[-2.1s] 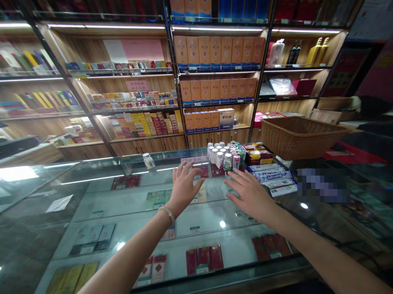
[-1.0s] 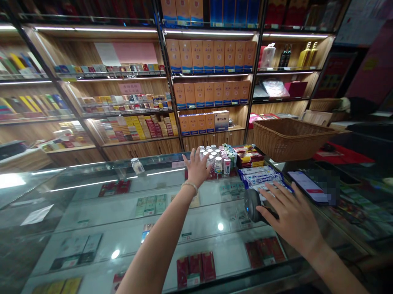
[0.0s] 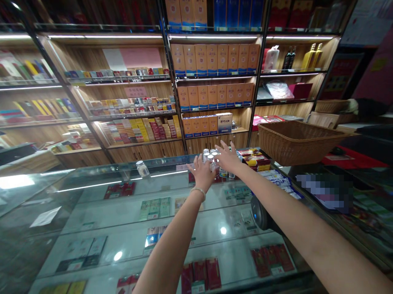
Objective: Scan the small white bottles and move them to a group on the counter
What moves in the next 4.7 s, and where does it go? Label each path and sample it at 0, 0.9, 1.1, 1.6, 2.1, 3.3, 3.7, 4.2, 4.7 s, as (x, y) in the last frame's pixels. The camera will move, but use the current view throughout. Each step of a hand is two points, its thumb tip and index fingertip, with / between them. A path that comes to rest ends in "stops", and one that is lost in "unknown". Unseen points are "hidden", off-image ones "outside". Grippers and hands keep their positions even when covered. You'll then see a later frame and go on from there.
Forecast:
small white bottle with purple-pink label: (213, 165) (206, 185) (205, 190) (204, 194) (205, 192) (203, 189) (202, 194) (199, 191) (203, 195)
left hand: (215, 169)/(212, 163) (203, 195)/(199, 183) (203, 201)/(200, 188) (203, 204)/(199, 193) (202, 203)/(201, 196) (205, 204)/(202, 193) (208, 210)/(199, 197) (205, 207)/(196, 200) (208, 210)/(200, 200)
right hand: (218, 162)/(216, 161) (205, 182)/(207, 180) (203, 187)/(206, 184) (203, 192)/(205, 185) (209, 198)/(208, 193) (206, 194)/(207, 189) (201, 198)/(208, 193) (211, 202)/(205, 184) (206, 205)/(204, 184)

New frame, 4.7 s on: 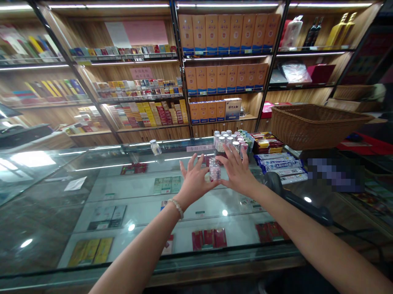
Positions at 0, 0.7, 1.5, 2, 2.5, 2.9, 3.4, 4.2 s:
small white bottle with purple-pink label: (214, 170) (218, 163) (215, 165) (217, 163) (217, 162) (215, 166) stops
left hand: (219, 182)/(211, 175) (220, 177)/(212, 167) (217, 175)/(210, 170) (217, 178)/(212, 169) (214, 173)/(212, 169) (216, 179)/(212, 171) (216, 178)/(211, 172) (216, 175)/(213, 171)
right hand: (218, 178)/(216, 159) (215, 172)/(226, 152) (216, 171)/(222, 154) (218, 171)/(222, 152) (218, 172)/(221, 153) (217, 173)/(218, 154) (221, 172)/(219, 146) (284, 203)/(279, 182)

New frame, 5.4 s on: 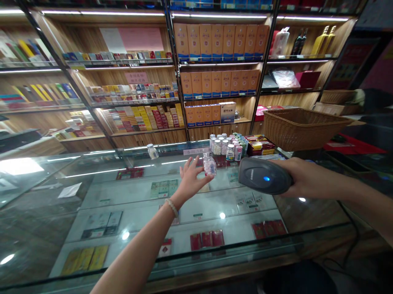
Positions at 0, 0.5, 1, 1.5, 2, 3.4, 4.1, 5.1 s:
black handheld barcode scanner: (273, 177) (272, 181) (274, 178) (274, 176) (275, 185) (280, 190) (268, 188) (268, 188)
right hand: (272, 190)/(262, 181) (272, 194)/(263, 187) (275, 191)/(260, 177) (279, 188)/(273, 167) (277, 195)/(274, 179) (277, 198)/(273, 183) (272, 183)/(270, 163) (209, 167)/(211, 158)

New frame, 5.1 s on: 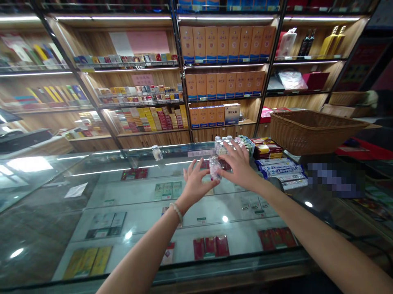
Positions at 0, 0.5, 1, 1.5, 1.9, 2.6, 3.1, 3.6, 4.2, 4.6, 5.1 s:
small white bottle with purple-pink label: (215, 168) (207, 165) (198, 164) (182, 161) (176, 167) (174, 165) (168, 159) (164, 156) stops
left hand: (218, 182)/(214, 174) (210, 177)/(203, 172) (204, 175)/(194, 170) (183, 174)/(171, 163) (171, 173)/(168, 168) (171, 172)/(170, 171) (165, 166)/(166, 165) (163, 167)/(162, 160) stops
right hand: (216, 170)/(217, 161) (203, 170)/(208, 159) (196, 168)/(200, 158) (181, 165)/(182, 156) (176, 171)/(176, 163) (177, 169)/(180, 167) (172, 162)/(175, 161) (170, 159)/(170, 159) (167, 161)/(169, 162) stops

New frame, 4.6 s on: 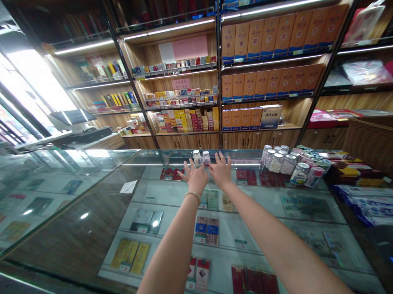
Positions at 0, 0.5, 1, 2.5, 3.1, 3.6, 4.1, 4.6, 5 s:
left hand: (203, 173)/(204, 164) (203, 173)/(204, 164) (204, 167)/(194, 155) (274, 192)/(269, 179) (280, 200)/(280, 193) stops
right hand: (210, 167)/(209, 166) (210, 168)/(208, 165) (209, 165)/(214, 152) (293, 200)/(285, 186) (312, 189)/(306, 177) (305, 172)/(300, 157) (301, 169)/(298, 158) (298, 172)/(300, 168) (298, 180)/(301, 176)

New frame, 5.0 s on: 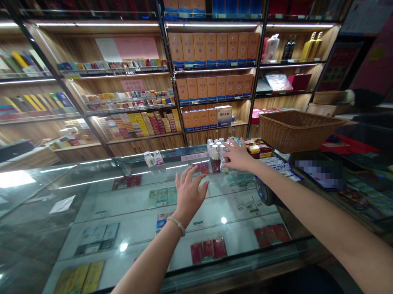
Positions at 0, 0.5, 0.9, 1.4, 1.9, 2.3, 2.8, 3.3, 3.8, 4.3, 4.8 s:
black handheld barcode scanner: (266, 194) (266, 194) (266, 194) (266, 194) hidden hidden hidden hidden (278, 193) (275, 193) (266, 183)
small white bottle with blue-yellow label: (224, 166) (216, 174) (212, 177) (211, 178) (211, 176) (210, 175) (209, 173) (216, 177) (215, 176) stops
left hand: (205, 182)/(206, 176) (211, 185)/(205, 175) (217, 190)/(207, 178) (214, 189)/(208, 178) (214, 188)/(208, 179) (212, 187)/(207, 180) (212, 186)/(208, 182) (219, 189)/(215, 183) (217, 187)/(213, 184) stops
right hand: (223, 165)/(225, 162) (213, 166)/(221, 166) (207, 167)/(217, 170) (206, 168)/(217, 171) (204, 169)/(215, 169) (203, 170)/(213, 166) (211, 180)/(208, 156) (245, 194)/(242, 164) (270, 203)/(266, 172) (279, 202)/(276, 194) (270, 191)/(267, 182)

